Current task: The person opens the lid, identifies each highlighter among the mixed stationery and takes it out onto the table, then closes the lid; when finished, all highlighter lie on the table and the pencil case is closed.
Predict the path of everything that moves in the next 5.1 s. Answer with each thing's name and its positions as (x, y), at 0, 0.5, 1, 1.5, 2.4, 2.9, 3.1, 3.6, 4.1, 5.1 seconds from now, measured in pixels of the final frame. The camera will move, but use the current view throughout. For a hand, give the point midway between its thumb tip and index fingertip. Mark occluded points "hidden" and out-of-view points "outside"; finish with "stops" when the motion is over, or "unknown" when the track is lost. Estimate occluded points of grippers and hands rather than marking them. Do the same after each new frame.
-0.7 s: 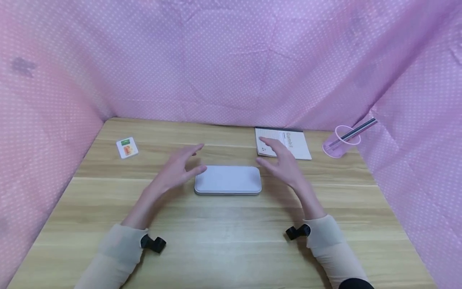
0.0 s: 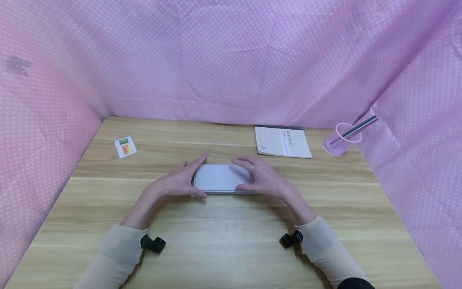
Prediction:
right hand: (232, 176) (230, 184) (230, 183) (229, 183) (229, 183) (229, 183) (229, 183) (230, 183) (230, 181) (236, 160)

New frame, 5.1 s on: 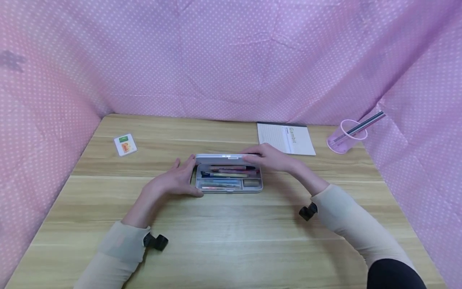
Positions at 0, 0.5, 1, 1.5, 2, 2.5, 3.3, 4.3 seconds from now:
right hand: (238, 158) (244, 143) (244, 138) (242, 137) (247, 135) (248, 158) (242, 175) (241, 175)

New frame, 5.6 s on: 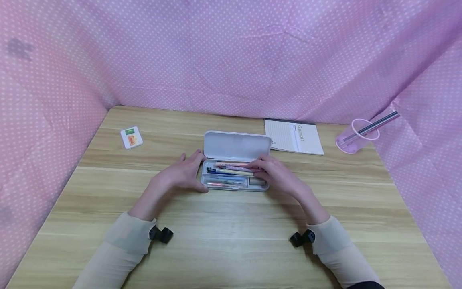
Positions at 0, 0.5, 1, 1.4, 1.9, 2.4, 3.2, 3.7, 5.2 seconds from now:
purple highlighter: (244, 169) (247, 169) (264, 165) (284, 160) (291, 160) stops
right hand: (249, 172) (252, 171) (269, 166) (294, 161) (298, 161) (298, 161) (298, 161) (299, 160) (242, 161)

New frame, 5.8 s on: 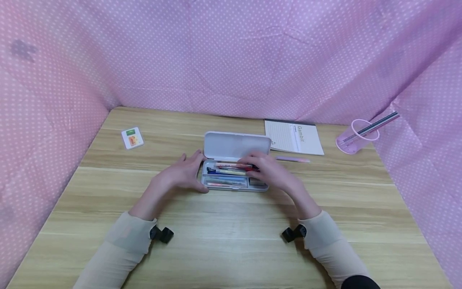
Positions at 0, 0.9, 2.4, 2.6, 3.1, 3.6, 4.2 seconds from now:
peach highlighter: (234, 165) (235, 168) (264, 161) (277, 162) (291, 162) stops
right hand: (240, 170) (241, 171) (266, 164) (283, 163) (300, 163) stops

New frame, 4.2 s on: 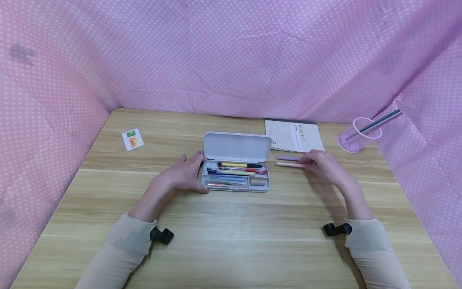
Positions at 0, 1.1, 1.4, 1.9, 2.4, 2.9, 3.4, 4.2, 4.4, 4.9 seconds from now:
pale yellow highlighter: (236, 173) (236, 173) (236, 173) (236, 173) (236, 173) (236, 173) (236, 172) (238, 172) (242, 171) (265, 164)
right hand: (301, 166) (301, 167) (301, 166) (293, 161) (263, 163) (241, 169) (240, 173) (242, 174) (247, 172) (273, 165)

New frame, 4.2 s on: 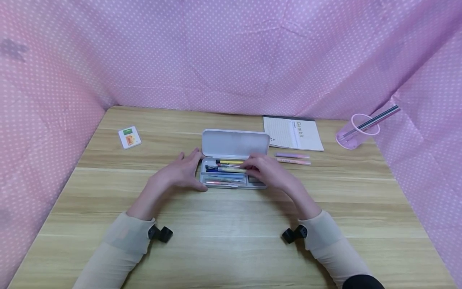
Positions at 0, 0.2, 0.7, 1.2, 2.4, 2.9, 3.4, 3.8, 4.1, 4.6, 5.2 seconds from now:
pale yellow highlighter: (236, 169) (240, 168) (264, 161) (290, 163) (294, 168) stops
right hand: (241, 172) (245, 170) (272, 163) (299, 165) (302, 170) stops

